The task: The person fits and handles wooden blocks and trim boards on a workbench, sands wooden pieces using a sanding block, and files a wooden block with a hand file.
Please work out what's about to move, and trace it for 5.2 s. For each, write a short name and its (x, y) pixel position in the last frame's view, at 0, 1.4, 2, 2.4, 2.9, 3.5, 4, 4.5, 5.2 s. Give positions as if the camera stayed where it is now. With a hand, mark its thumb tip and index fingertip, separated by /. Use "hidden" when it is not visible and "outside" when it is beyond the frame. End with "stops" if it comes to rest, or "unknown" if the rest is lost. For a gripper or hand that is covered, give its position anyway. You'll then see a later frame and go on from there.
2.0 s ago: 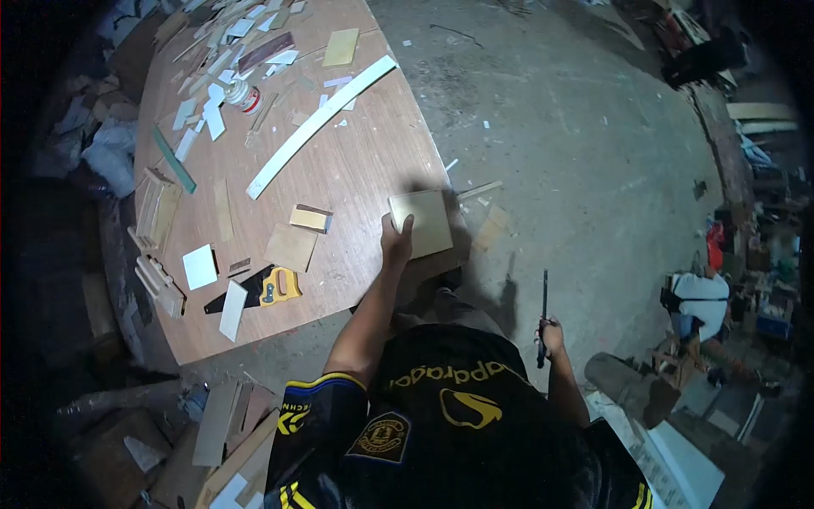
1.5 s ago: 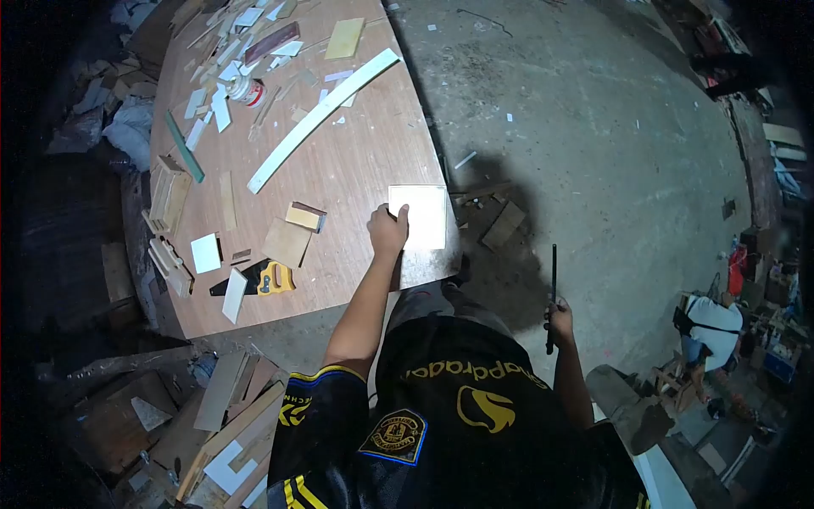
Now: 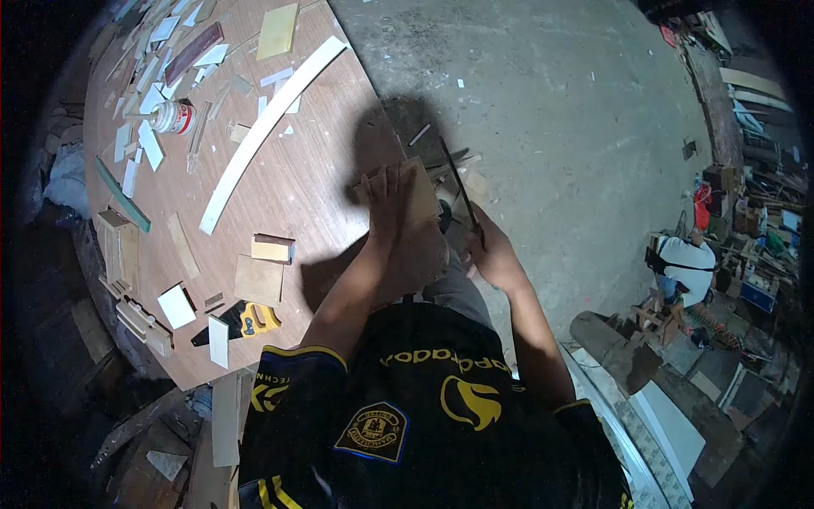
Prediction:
dark metal hand file: (462, 193) (551, 240) (535, 340) (536, 331) (514, 357) (501, 347) (473, 352) (464, 377) (457, 378)
long thin wooden stick: hidden hidden (387, 278) (387, 278) (387, 278) (387, 278) (387, 278) (387, 278) (415, 289)
left hand: (408, 201)/(408, 167) (410, 213)/(409, 168) (433, 216)/(419, 164) (428, 208)/(405, 158) unknown
right hand: (473, 237)/(472, 206) (538, 274)/(551, 254) (526, 362)/(535, 347) (530, 354)/(536, 339) (510, 378)/(514, 366) (498, 369)/(502, 355) (464, 371)/(468, 363) (457, 386)/(460, 384) (449, 390)/(454, 386)

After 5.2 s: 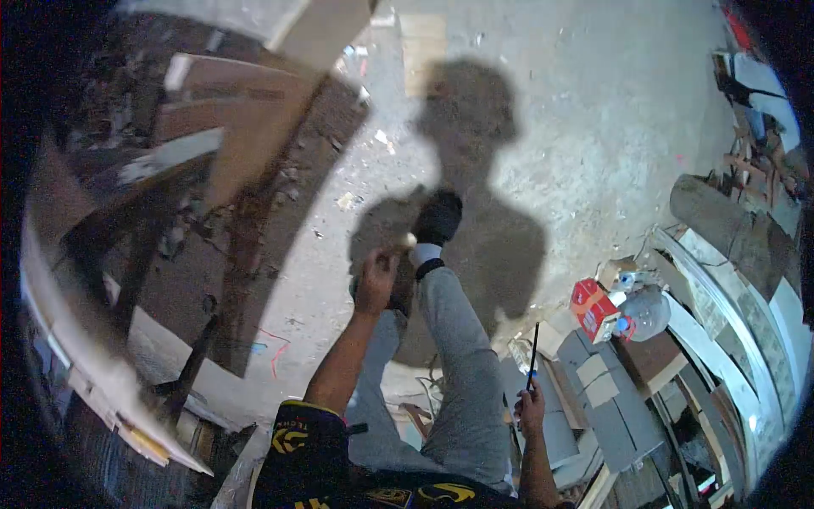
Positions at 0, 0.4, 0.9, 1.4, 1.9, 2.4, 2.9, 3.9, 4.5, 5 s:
dark metal hand file: (532, 364) (544, 389) (613, 340) (688, 209) hidden hidden hidden hidden hidden hidden
long thin wooden stick: (394, 251) (330, 455) (131, 478) (103, 365) (95, 350) stops
left hand: (392, 266)/(390, 254) (351, 477)/(356, 480) unknown
right hand: (522, 392)/(529, 378) (531, 416)/(541, 393) (600, 371)/(599, 349) (671, 307)/(667, 265) unknown

